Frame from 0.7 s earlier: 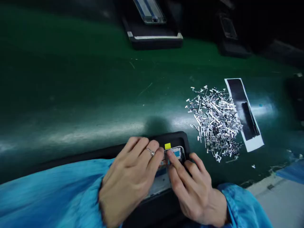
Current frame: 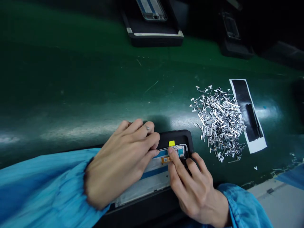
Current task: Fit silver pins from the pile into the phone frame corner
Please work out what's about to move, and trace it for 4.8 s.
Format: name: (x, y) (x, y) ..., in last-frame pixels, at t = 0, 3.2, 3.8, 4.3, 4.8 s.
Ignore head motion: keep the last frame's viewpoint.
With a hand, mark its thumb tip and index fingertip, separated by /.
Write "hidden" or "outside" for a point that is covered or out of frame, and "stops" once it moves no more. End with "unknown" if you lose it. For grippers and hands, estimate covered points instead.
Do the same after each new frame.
black tray with tape patches: (154, 28) (100, 164) (97, 168) stops
silver phone frame with blue strips: (151, 6) (108, 198) hidden hidden hidden
small silver pin: hidden (213, 134) (207, 160) (206, 183) (209, 218)
left hand: (156, 145)/(154, 149) (119, 153)/(137, 137) (223, 179)/(206, 177) (208, 194)/(205, 195) (207, 214)/(202, 224)
right hand: (174, 183)/(167, 167) (216, 153)/(208, 148) (217, 161)/(204, 163) (208, 187)/(205, 197) (219, 223)/outside

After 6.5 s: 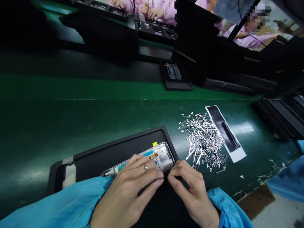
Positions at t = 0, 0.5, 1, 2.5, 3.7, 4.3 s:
small silver pin: (165, 177) (148, 155) (161, 167) (162, 160) stops
left hand: (162, 179)/(166, 186) (146, 156)/(147, 161) (159, 157)/(160, 166) stops
right hand: (171, 178)/(168, 187) (164, 201)/(158, 196) (172, 189)/(164, 177) (168, 194)/(161, 176) (168, 190)/(161, 176) (168, 186)/(162, 179)

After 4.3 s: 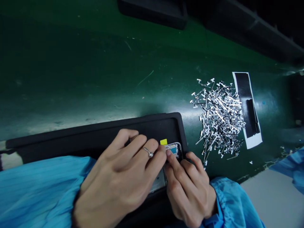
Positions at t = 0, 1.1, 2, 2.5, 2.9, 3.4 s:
small silver pin: (166, 149) (159, 148) (153, 150) (152, 149) stops
left hand: (159, 153)/(163, 154) (145, 158)/(156, 161) (136, 152)/(149, 152) (129, 153)/(143, 159) (128, 152)/(141, 159) (122, 154)/(143, 155)
right hand: (174, 185)/(165, 171) (169, 188)/(159, 169) (169, 184)/(160, 168) (165, 200)/(156, 179) (165, 196)/(155, 177) (160, 188)/(147, 169)

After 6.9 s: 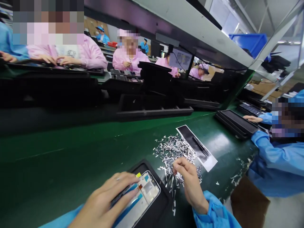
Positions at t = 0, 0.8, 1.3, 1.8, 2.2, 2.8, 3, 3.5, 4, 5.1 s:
black tray with white mark: (138, 203) outside stops
silver phone frame with blue strips: (133, 203) (119, 226) stops
small silver pin: (172, 175) (160, 184) (161, 192) (159, 198) (158, 193) (112, 191) (111, 193) (128, 190) (135, 191) (134, 189)
left hand: (143, 191)/(147, 183) (160, 181)/(161, 190) (160, 191)/(160, 201) (159, 197)/(157, 206) (156, 196)/(154, 209) (113, 188)/(112, 197) (111, 192)/(111, 197) (123, 189)/(127, 196) (131, 183)/(133, 192) (125, 187)/(130, 194)
right hand: (175, 163)/(175, 170) (161, 180)/(161, 190) (162, 187)/(162, 196) (161, 192)/(162, 203) (163, 186)/(165, 198) (173, 201)/(168, 204) outside outside (145, 215)/(136, 206) (142, 218)/(135, 207)

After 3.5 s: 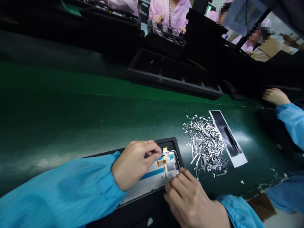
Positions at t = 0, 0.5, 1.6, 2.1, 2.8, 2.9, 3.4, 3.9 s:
right hand: (169, 194)/(166, 196) (174, 179)/(165, 168) (171, 180)/(164, 168) (173, 180)/(165, 170) (173, 181)/(166, 171) (173, 181)/(166, 170) (171, 182)/(165, 170) (170, 178)/(163, 167)

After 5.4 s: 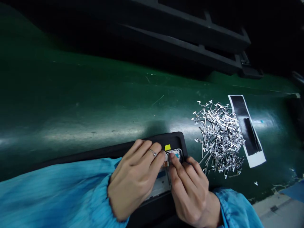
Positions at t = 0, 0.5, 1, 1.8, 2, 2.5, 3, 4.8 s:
small silver pin: (168, 153) (164, 153) (162, 153) (162, 153) (162, 153) (160, 154) (160, 153) hidden
left hand: (156, 159)/(165, 158) (153, 160)/(163, 158) (155, 150)/(154, 159) (147, 152)/(150, 160) (148, 152)/(150, 160) (149, 152)/(151, 160) (147, 153)/(151, 160) unknown
right hand: (178, 186)/(168, 169) (172, 187)/(164, 169) (170, 186)/(163, 170) (170, 192)/(161, 177) (166, 192)/(158, 177) (167, 191)/(159, 175) (175, 180)/(168, 169) (205, 153)/(198, 149)

